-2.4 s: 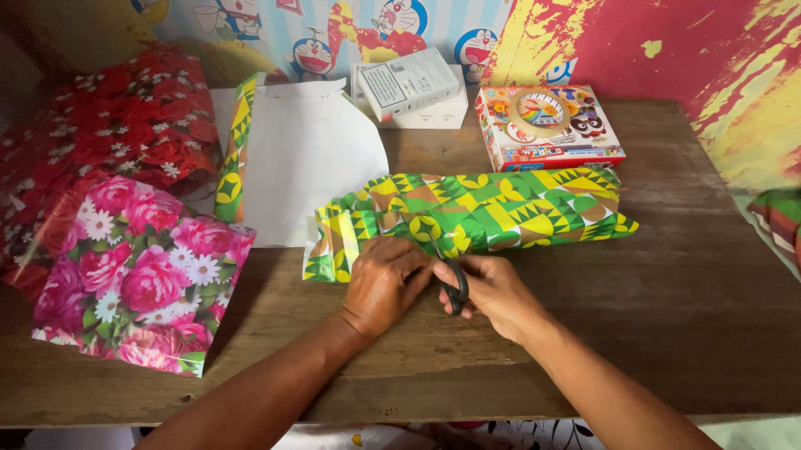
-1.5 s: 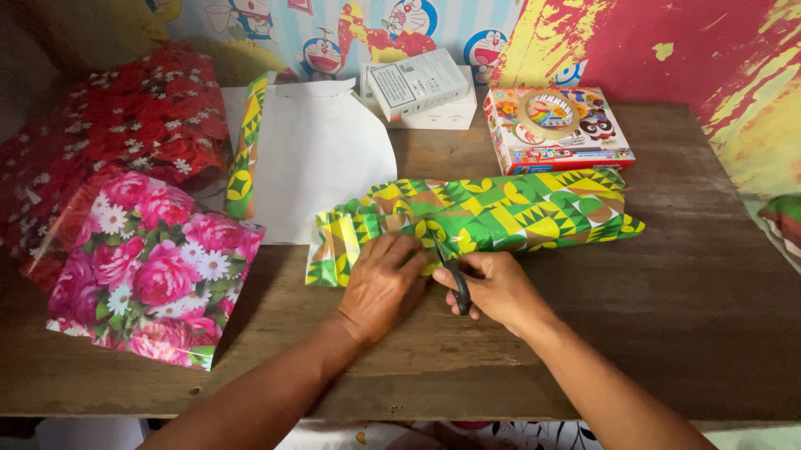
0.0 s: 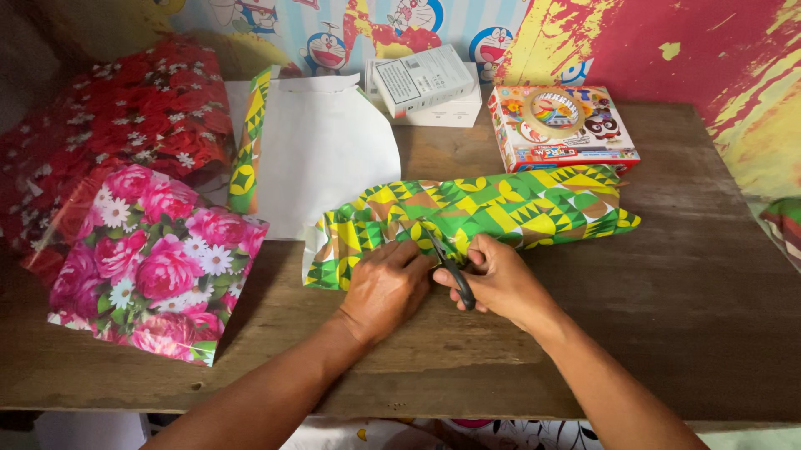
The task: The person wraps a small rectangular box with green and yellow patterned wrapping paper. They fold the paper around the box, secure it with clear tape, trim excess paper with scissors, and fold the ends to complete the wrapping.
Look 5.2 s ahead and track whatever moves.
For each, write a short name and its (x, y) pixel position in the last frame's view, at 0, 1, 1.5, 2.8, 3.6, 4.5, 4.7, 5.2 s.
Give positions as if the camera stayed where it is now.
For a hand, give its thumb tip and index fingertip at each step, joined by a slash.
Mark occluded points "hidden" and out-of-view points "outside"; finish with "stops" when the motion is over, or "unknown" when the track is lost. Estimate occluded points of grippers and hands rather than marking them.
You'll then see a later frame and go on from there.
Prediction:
black-handled scissors: (456, 275) (449, 270) (453, 260) (468, 268) (441, 263) (456, 280) (455, 270) (451, 273)
left hand: (425, 277)/(430, 265) (409, 284)/(410, 275) (413, 228)/(402, 199) (400, 229)/(398, 219) (399, 224)/(396, 220) (392, 234)/(401, 229) (410, 236)/(406, 211) (396, 241)/(407, 230)
right hand: (438, 275)/(477, 266) (431, 265)/(463, 259) (440, 258)/(466, 261) (454, 267)/(468, 271) (421, 259)/(435, 264) (442, 282)/(459, 286) (440, 268)/(457, 274) (437, 274)/(453, 281)

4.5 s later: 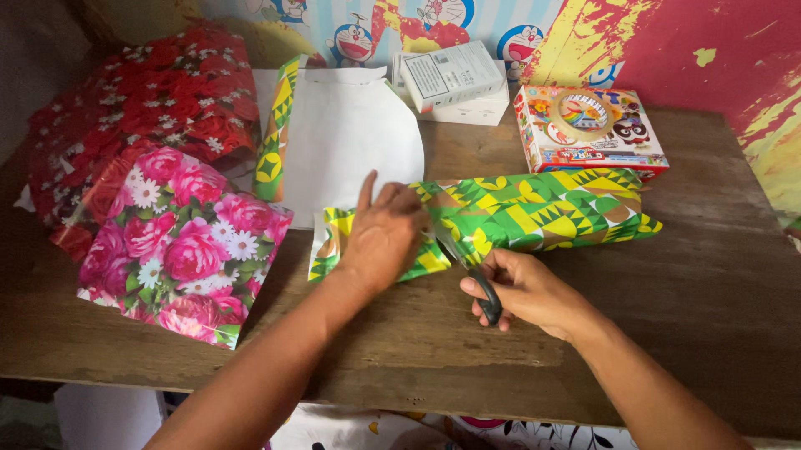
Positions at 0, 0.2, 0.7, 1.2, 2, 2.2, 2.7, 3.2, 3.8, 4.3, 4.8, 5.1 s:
black-handled scissors: (478, 281) (478, 271) (474, 274) (472, 285) (466, 265) (457, 261) (473, 265) (488, 269) (497, 295) (517, 312) (520, 297) (522, 297)
left hand: (417, 232)/(425, 227) (433, 235)/(431, 210) (419, 239)/(430, 228) (427, 262)/(421, 248) (428, 241)/(421, 211) (424, 226)/(422, 219) (429, 218)/(436, 201) (441, 202)/(427, 175) (436, 227)/(439, 223) (434, 235)/(449, 214) (441, 228)/(457, 194) (440, 227)/(458, 195)
right hand: (464, 282)/(480, 288) (464, 268)/(479, 275) (459, 274)/(474, 282) (459, 286)/(472, 294) (454, 254)/(463, 266) (447, 253)/(453, 263) (464, 257)/(471, 270) (482, 266)/(486, 278) (493, 297)/(497, 309) (508, 311)/(506, 319) (512, 301)/(514, 310) (517, 299)/(515, 309)

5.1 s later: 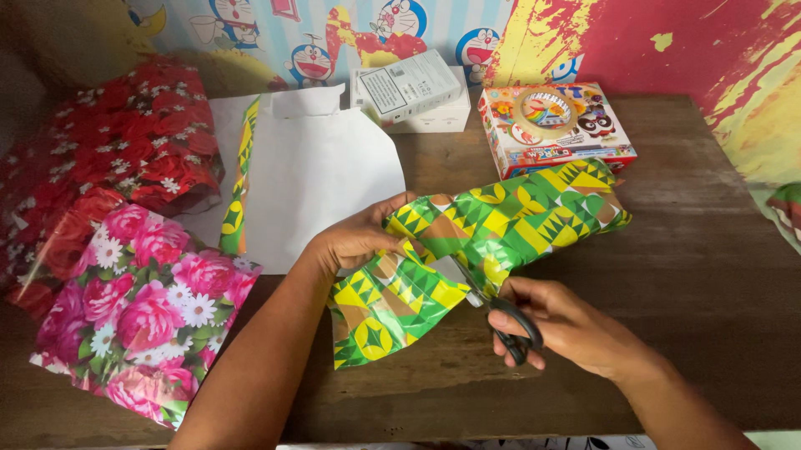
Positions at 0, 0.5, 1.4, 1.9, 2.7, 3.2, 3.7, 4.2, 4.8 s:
box wrapped in green and yellow paper: (503, 221) (501, 222) (506, 220) (506, 220) (503, 219) (504, 217) (506, 207) (506, 202) (506, 199)
black-handled scissors: (501, 312) (507, 309) (507, 302) (503, 293) (493, 285) (487, 276) (475, 257) (464, 246) (459, 243)
left hand: (412, 246)/(429, 208) (414, 246)/(433, 206) (421, 248)/(440, 199) stops
right hand: (494, 316)/(495, 324) (510, 312)/(508, 321) (506, 296)/(501, 308) (494, 289)/(500, 300) (483, 285)/(494, 289) (474, 274)/(488, 275) (466, 263)/(484, 260) (453, 253)/(472, 243) (445, 248)/(466, 237)

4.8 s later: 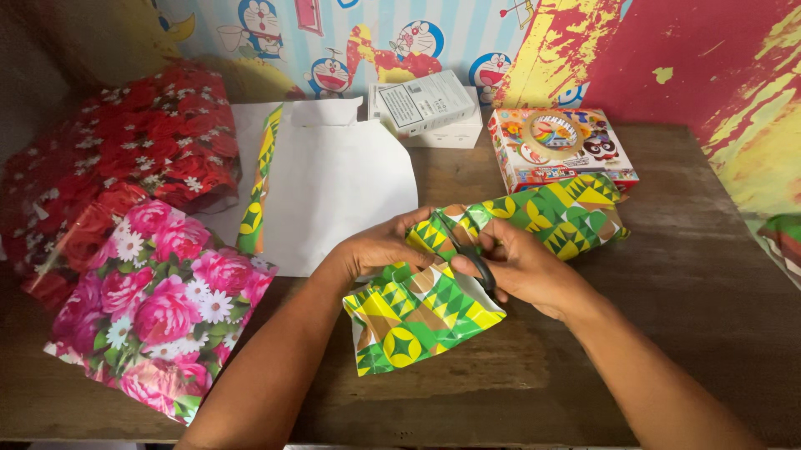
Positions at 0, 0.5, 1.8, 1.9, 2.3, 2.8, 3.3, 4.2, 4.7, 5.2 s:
box wrapped in green and yellow paper: (518, 219) (522, 219) (530, 238) (530, 238) (530, 238) (525, 242) (494, 255) (491, 260) (495, 289) (493, 300)
black-handled scissors: (472, 257) (469, 254) (517, 304) (527, 312) (586, 343) (620, 303) (630, 299) (641, 294) stops
green and yellow wrapping paper offcut: hidden hidden (359, 256) (354, 239) (338, 235) stops
left hand: (434, 263)/(454, 220) (428, 265)/(438, 219) (370, 222)/(374, 185) (360, 209)/(345, 166) (393, 170)/(379, 137) (503, 280)/(502, 211) (449, 289)/(469, 223) (482, 297)/(469, 244) (478, 256)/(465, 226) (476, 229)/(465, 197)
right hand: (459, 262)/(478, 253) (456, 260)/(477, 253) (503, 313)/(526, 298) (523, 335)/(546, 313) (587, 354)/(612, 335) (620, 313)/(642, 306) (619, 248)/(619, 242) (548, 251)/(568, 213) (501, 237)/(512, 204) (498, 237)/(507, 197)

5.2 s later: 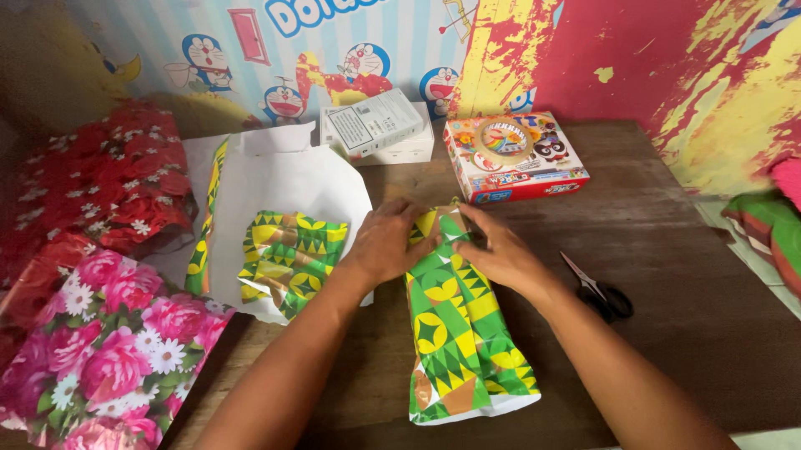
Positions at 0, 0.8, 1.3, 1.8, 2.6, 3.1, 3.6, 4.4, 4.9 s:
box wrapped in green and yellow paper: (459, 312) (477, 307) (478, 244) (494, 243) (503, 241) stops
left hand: (434, 243)/(422, 212) (422, 245)/(395, 226) (401, 278)/(407, 269) (400, 266)/(408, 254) (412, 247)/(404, 243) (408, 248)/(406, 243) (411, 248)/(403, 239) (395, 244)/(398, 233) (406, 248)/(406, 229)
right hand: (459, 248)/(465, 207) (435, 301)/(421, 215) (487, 263)/(444, 227) (422, 264)/(452, 231) (424, 267)/(447, 230) (423, 266)/(445, 230) (417, 254)/(447, 224) (423, 260)/(444, 223) (424, 262)/(442, 224)

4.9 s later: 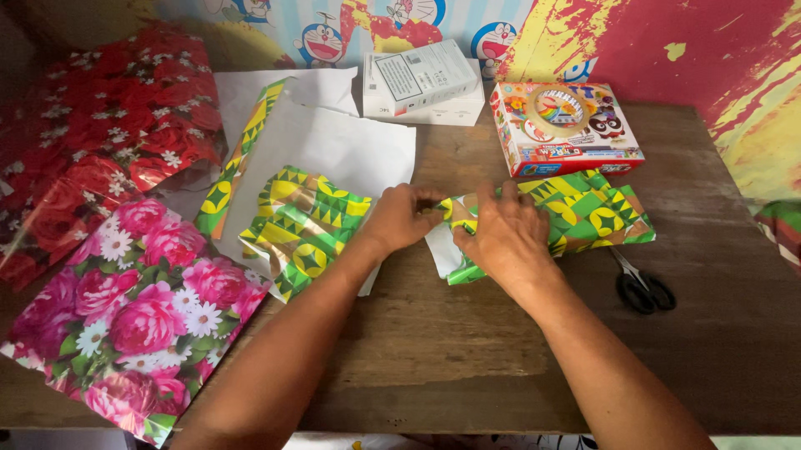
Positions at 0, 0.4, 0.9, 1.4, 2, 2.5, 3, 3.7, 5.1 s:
box wrapped in green and yellow paper: (547, 222) (547, 221) (548, 222) (547, 222) (548, 224) (549, 222) (549, 227) (466, 248) (474, 224)
left hand: (439, 218)/(441, 198) (442, 210)/(438, 202) (446, 218)/(439, 207) (442, 206)/(437, 203) (447, 211)/(441, 208) (446, 209)/(448, 211) (439, 217)/(447, 203) (422, 316)/(439, 286) (449, 292)/(458, 281)
right hand: (458, 235)/(484, 197) (459, 234)/(483, 194) (459, 232)/(483, 195) (458, 235)/(483, 198) (458, 234)/(482, 198) (455, 226)/(482, 197) (457, 239)/(483, 207) (457, 316)/(454, 270) (461, 291)/(458, 224)

